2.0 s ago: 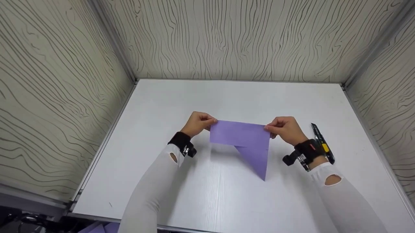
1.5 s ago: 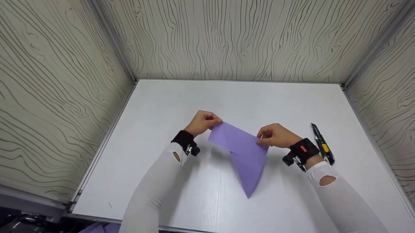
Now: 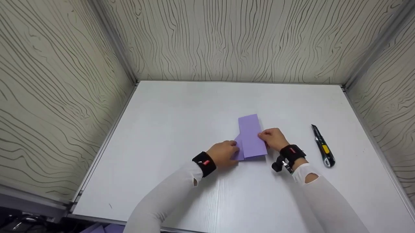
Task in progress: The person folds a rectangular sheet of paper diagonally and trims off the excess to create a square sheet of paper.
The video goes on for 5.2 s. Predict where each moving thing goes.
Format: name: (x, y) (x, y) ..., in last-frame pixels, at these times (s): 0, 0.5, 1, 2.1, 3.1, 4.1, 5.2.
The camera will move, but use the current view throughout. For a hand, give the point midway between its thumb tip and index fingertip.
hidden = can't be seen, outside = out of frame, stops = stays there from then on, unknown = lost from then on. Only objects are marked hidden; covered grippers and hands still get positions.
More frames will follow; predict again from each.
folded purple paper: (248, 140) (245, 136) (245, 135) (246, 135) (246, 135) (240, 132) (236, 135)
black and yellow utility knife: (324, 146) (324, 146) (324, 146) (320, 139) (306, 135) (272, 149) (268, 155)
left hand: (242, 162) (239, 158) (239, 155) (239, 157) (239, 156) (238, 155) (239, 149)
right hand: (264, 143) (263, 143) (279, 135) (325, 156) (313, 143) (276, 159) (272, 164)

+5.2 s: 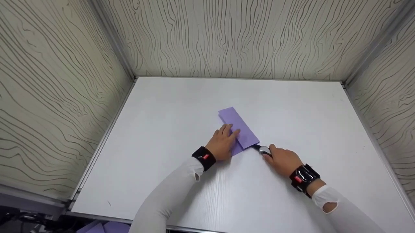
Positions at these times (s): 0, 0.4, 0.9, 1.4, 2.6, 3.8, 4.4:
left hand: (239, 146) (245, 152) (246, 155) (249, 156) (247, 156) (241, 157) (240, 146)

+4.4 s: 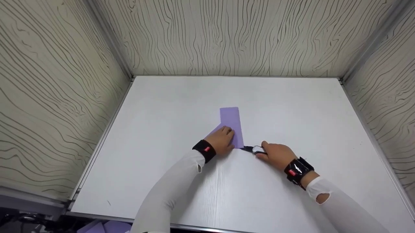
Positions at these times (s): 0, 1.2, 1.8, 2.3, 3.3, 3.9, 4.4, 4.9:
black and yellow utility knife: (261, 151) (261, 150) (259, 148) (259, 148) (258, 146) (257, 145) stops
right hand: (265, 159) (264, 157) (263, 156) (262, 155) (262, 153) (261, 152) stops

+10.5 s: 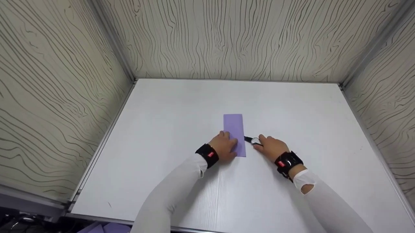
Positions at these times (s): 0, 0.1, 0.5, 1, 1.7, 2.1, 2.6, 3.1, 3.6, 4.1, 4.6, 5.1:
folded purple paper: (231, 138) (232, 141) (232, 149) stops
black and yellow utility knife: (258, 142) (259, 145) (260, 153) (260, 152) (259, 150) (259, 149) (259, 148) (260, 147) (260, 146) (258, 145) stops
right hand: (262, 150) (262, 153) (264, 161) (263, 160) (263, 158) (263, 157) (263, 156) (263, 155) (263, 154) stops

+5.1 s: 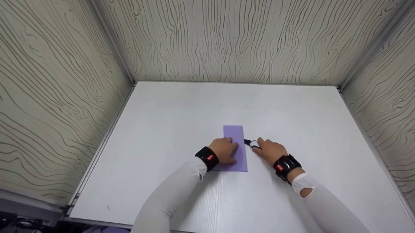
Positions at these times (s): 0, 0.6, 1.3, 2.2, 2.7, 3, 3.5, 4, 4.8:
folded purple paper: (232, 151) (232, 152) (232, 151) (232, 152) (233, 158) stops

